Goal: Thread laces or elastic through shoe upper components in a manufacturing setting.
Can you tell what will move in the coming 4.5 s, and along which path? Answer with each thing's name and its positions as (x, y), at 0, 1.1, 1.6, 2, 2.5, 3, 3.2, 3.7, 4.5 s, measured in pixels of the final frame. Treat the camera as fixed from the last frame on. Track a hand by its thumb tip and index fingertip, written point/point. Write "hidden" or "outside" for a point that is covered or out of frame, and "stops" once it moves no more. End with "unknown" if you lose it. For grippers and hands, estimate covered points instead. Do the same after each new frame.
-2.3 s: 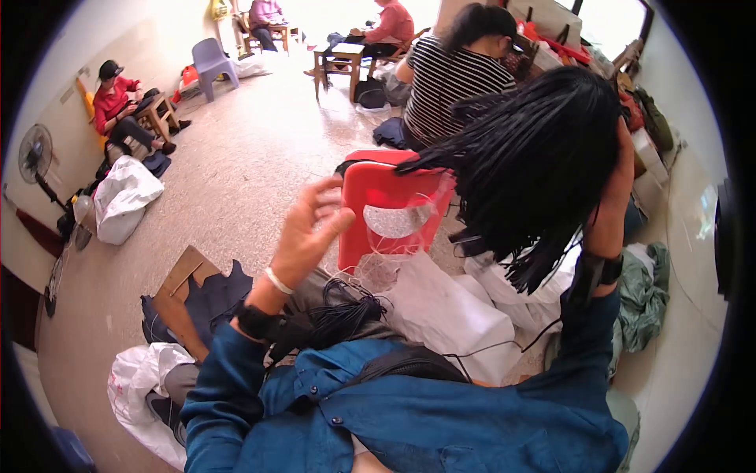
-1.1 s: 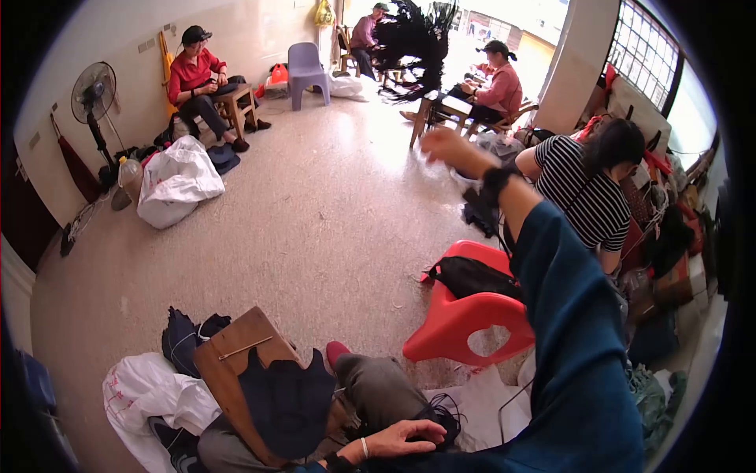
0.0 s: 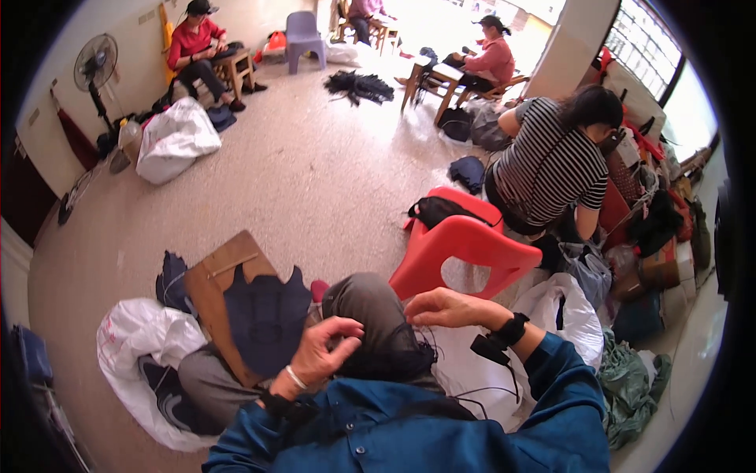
navy knit shoe upper: (267, 317) (264, 315) (272, 319) (261, 302) (268, 317) (265, 320) (261, 330) stops
single black lace: hidden (277, 323) (281, 304) (296, 284) (294, 301) (275, 300) (260, 311) (254, 292) (241, 300)
left hand: (357, 341)/(359, 329) (260, 330)/(257, 317) (264, 328)/(260, 324) (302, 324)/(296, 318) (267, 323)/(267, 320) (240, 305)/(242, 296) (240, 305)/(245, 298) (255, 299)/(257, 296) (238, 289)/(245, 286)
right hand: (416, 321)/(408, 316) (310, 319)/(297, 310) (320, 296)/(308, 293) (315, 277)/(304, 274) (321, 272)/(312, 275) (309, 270)/(299, 273) (282, 291)/(270, 293) (255, 288)/(244, 290) (270, 271)/(260, 272)

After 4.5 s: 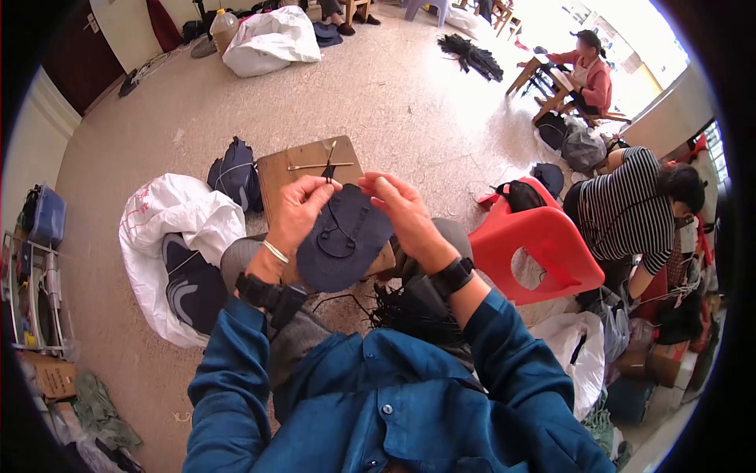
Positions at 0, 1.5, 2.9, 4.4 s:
single black lace: (331, 201) (350, 191) (358, 207) (366, 186)
left hand: (333, 188)/(341, 188) (358, 262)/(315, 210) (344, 240)/(342, 238) (340, 237)/(333, 211)
right hand: (378, 182)/(363, 180) (345, 176)/(336, 186) (358, 211)/(348, 218) (367, 169)/(357, 174)

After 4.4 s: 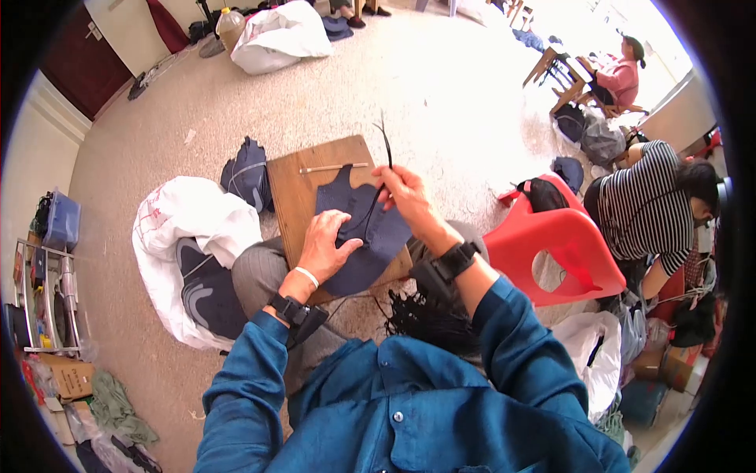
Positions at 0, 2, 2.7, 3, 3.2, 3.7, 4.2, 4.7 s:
single black lace: (382, 189) (380, 178) (347, 201) (314, 223) (300, 228) (349, 196) (340, 232) (360, 211)
left hand: (356, 242)/(348, 215) (380, 194)/(384, 192) (352, 180)/(363, 184) (314, 187)/(323, 192) (299, 193)/(308, 198) (358, 174)/(369, 180) (334, 185)/(344, 191) (358, 208)/(355, 191)
right hand: (383, 171)/(372, 177) (391, 154)/(374, 157) (373, 246)/(371, 229) (374, 249)/(375, 233) (374, 249)/(376, 234) (365, 241)/(367, 234) (363, 243)/(366, 232) (356, 230)/(361, 233)

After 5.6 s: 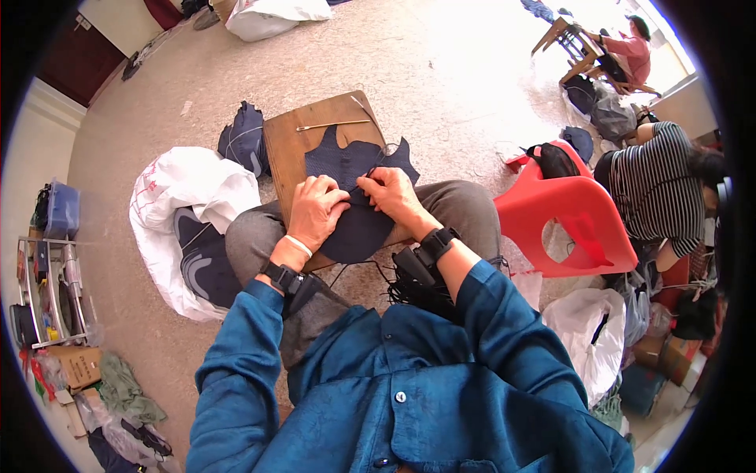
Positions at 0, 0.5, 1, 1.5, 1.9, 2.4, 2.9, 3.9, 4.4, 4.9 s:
single black lace: (370, 171) (364, 175) (364, 175) (366, 173) (350, 161) (349, 154) (361, 161) (361, 131) (360, 139) (367, 147)
left hand: (346, 205)/(345, 198) (341, 206)/(341, 201) (343, 204)/(342, 200) (359, 237)/(366, 219) (356, 246)/(368, 220) (358, 247)/(369, 220) (355, 220)/(354, 191) (365, 178)/(368, 178) (369, 172)/(369, 174) (357, 173)/(352, 171)
right hand: (359, 180)/(364, 189) (357, 183)/(368, 188) (357, 186)/(368, 188) (359, 176)/(365, 188) (350, 169)/(361, 170) (346, 161)/(356, 164) (356, 166)/(363, 174) (356, 104)/(357, 111) (362, 112)/(356, 115) (366, 112)/(365, 115)

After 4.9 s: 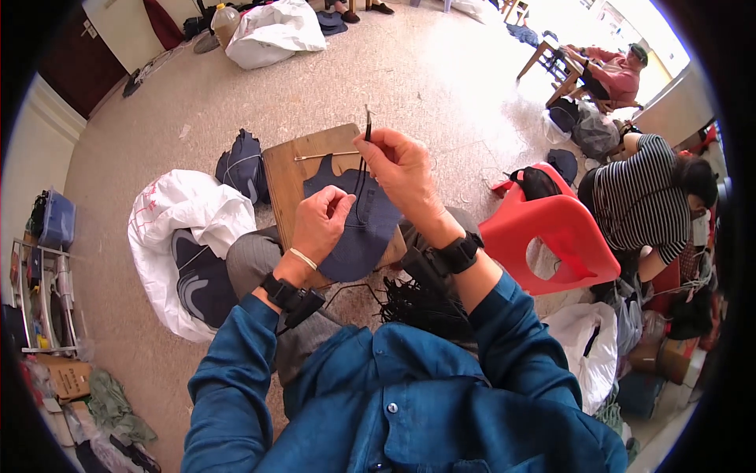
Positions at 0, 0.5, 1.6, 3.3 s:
navy knit shoe upper: (357, 225) (360, 226) (347, 215) (342, 221)
single black lace: (360, 177) (368, 176) (389, 213) (364, 227)
left hand: (351, 201)/(346, 200) (354, 201)/(351, 197) (329, 229)/(341, 221) (348, 227)/(346, 221)
right hand: (360, 146)/(359, 148) (386, 148)/(381, 153) (420, 172)/(405, 175) (370, 224)/(373, 224)

